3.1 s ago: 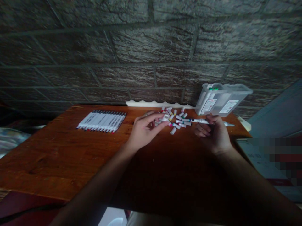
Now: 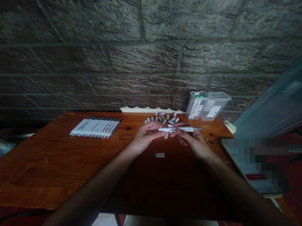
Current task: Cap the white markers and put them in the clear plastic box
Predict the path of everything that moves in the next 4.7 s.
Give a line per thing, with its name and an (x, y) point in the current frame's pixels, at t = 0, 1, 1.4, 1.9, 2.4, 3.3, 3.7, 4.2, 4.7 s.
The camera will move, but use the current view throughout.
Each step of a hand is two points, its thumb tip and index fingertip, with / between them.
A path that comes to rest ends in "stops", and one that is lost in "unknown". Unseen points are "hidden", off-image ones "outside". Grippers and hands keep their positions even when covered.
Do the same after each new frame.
white marker with dark tip: (183, 129) (142, 106) (140, 106) (142, 113) (132, 109) (129, 107) (136, 111) (166, 126) (174, 134)
white marker cap with teal end: (160, 155) (159, 153) (160, 134) (159, 134) (159, 134) (159, 134) (159, 134) hidden hidden
white marker cap: (163, 129) hidden hidden hidden hidden hidden hidden (157, 140) (165, 141)
left hand: (166, 134)/(162, 129) (146, 116)/(145, 113) (146, 117)/(144, 110) (144, 114)/(147, 118) (132, 108)/(138, 112) (129, 107)/(136, 110) (136, 110)/(143, 111) (165, 132)/(168, 134) (171, 146)/(174, 142)
right hand: (178, 130)/(174, 128) (162, 158)/(158, 155) (169, 137)/(165, 137) (184, 126)/(183, 123) (180, 128)/(180, 122) (150, 134)/(150, 131) (159, 129)/(157, 124) (180, 130)/(177, 128) (181, 129)/(181, 136)

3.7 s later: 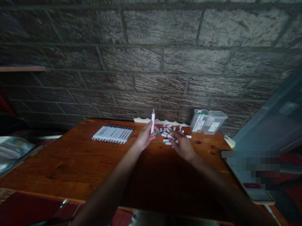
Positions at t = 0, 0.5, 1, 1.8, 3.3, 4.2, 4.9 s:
white marker with dark tip: (153, 122) (176, 136) (182, 143) (189, 147) (185, 140) (182, 137) (182, 141)
white marker cap: hidden (169, 147) (175, 148) (176, 149) (173, 141) (175, 142) (175, 144)
left hand: (154, 122)/(158, 122) (176, 141)/(177, 143) (180, 153)/(182, 150) (181, 152)/(177, 156) (175, 144)/(176, 140) (177, 144)/(178, 142) (177, 146)/(177, 145)
right hand: (170, 138)/(168, 134) (188, 140)/(184, 138) (188, 139)/(188, 145) (189, 141)/(193, 151) (188, 140)/(185, 144) (189, 139)/(185, 137) (201, 132)/(200, 129)

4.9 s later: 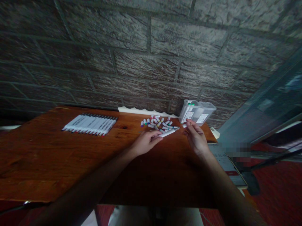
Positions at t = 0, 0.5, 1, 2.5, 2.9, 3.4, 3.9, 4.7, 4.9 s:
white marker with dark tip: (168, 132) (165, 133) (173, 149) (162, 134) (165, 137) (171, 144) (186, 140) (179, 133) (174, 133)
white marker cap: (161, 136) (155, 135) (162, 147) (156, 128) (157, 128) (166, 133) (191, 131) (191, 125) (186, 126)
white marker cap: (185, 125) (178, 130) (184, 150) hidden (173, 146) (176, 157) (181, 151) (168, 142) (163, 140)
left hand: (162, 138)/(163, 136) (162, 137)/(164, 134) (169, 150)/(167, 151) (155, 125)/(155, 122) (156, 127)/(156, 120) (161, 133)/(165, 124) (160, 129)/(162, 125) (163, 136)/(166, 139) (165, 141)/(169, 141)
right hand: (188, 124)/(187, 120) (177, 130)/(175, 129) (191, 122)/(179, 131) (166, 142)/(163, 139) (167, 139)/(164, 145) (171, 141)/(166, 138) (196, 123)/(190, 141) (185, 126)/(179, 125) (180, 129)/(179, 123)

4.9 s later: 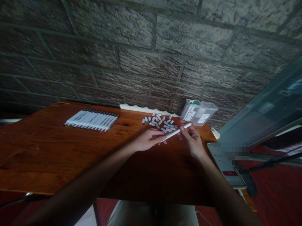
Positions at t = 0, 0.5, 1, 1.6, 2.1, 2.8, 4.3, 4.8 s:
white marker with dark tip: (176, 132) (175, 129) (175, 128) (164, 137) (164, 140) (200, 98) (195, 114) (195, 114)
white marker with pink tip: hidden hidden hidden hidden hidden hidden (112, 124) (125, 120)
white marker cap: (188, 126) (185, 127) (185, 127) (171, 150) (160, 156) hidden hidden hidden
white marker cap: (164, 139) hidden hidden (156, 123) (168, 123) (204, 90) (199, 108) (199, 108)
left hand: (166, 139)/(170, 139) (163, 134)/(165, 131) (163, 131)/(163, 128) (161, 126)/(157, 129) (158, 123)/(159, 126) (151, 117)/(153, 124) (136, 118)/(134, 118) (128, 120)/(127, 121)
right hand: (182, 128)/(181, 122) (189, 124)/(186, 124) (188, 125)/(186, 125) (166, 141)/(164, 136) (165, 143)/(163, 141) (199, 95)/(200, 93) (174, 123)/(176, 132) (176, 125)/(178, 133)

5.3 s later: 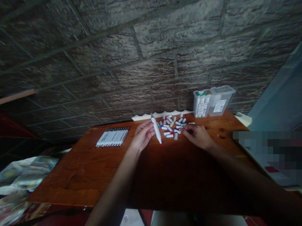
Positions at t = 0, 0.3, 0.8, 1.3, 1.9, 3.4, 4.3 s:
white marker with pink tip: (156, 129) (156, 129) (156, 128) (153, 126) (170, 137) (173, 132) (174, 131)
white uncapped marker: hidden hidden (152, 138) (152, 138) hidden (149, 132) (142, 130)
left hand: (154, 124)/(155, 121) (154, 125)/(155, 121) (154, 124)/(155, 119) (150, 122)/(151, 119) (169, 133)/(168, 129) (150, 134)/(148, 135) (144, 130)/(143, 132)
right hand: (182, 130)/(185, 135) (177, 141)/(171, 135) (179, 142)/(178, 143) (181, 137)/(181, 137) (174, 139)/(182, 137) (176, 136)/(182, 134) (176, 134)/(182, 133)

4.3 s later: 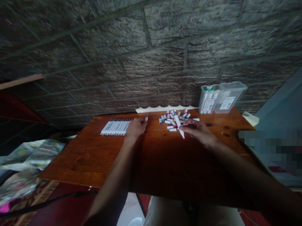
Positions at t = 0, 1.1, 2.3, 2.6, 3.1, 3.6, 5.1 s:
white marker with pink tip: (179, 124) (174, 128) (172, 132) (173, 131) (184, 120) (188, 117) (194, 110)
white uncapped marker: (145, 122) (130, 127) stops
left hand: (147, 122)/(146, 125) (169, 122)/(170, 120) (169, 123)/(170, 119) (173, 126)/(172, 123) (151, 116)/(151, 115) (161, 124)/(161, 123) (161, 118)/(161, 117)
right hand: (180, 128)/(186, 127) (178, 133)/(184, 132) (176, 134)/(174, 136) (174, 140)/(171, 137) (181, 126)/(181, 126) (184, 123)/(186, 122) (190, 116)/(190, 116)

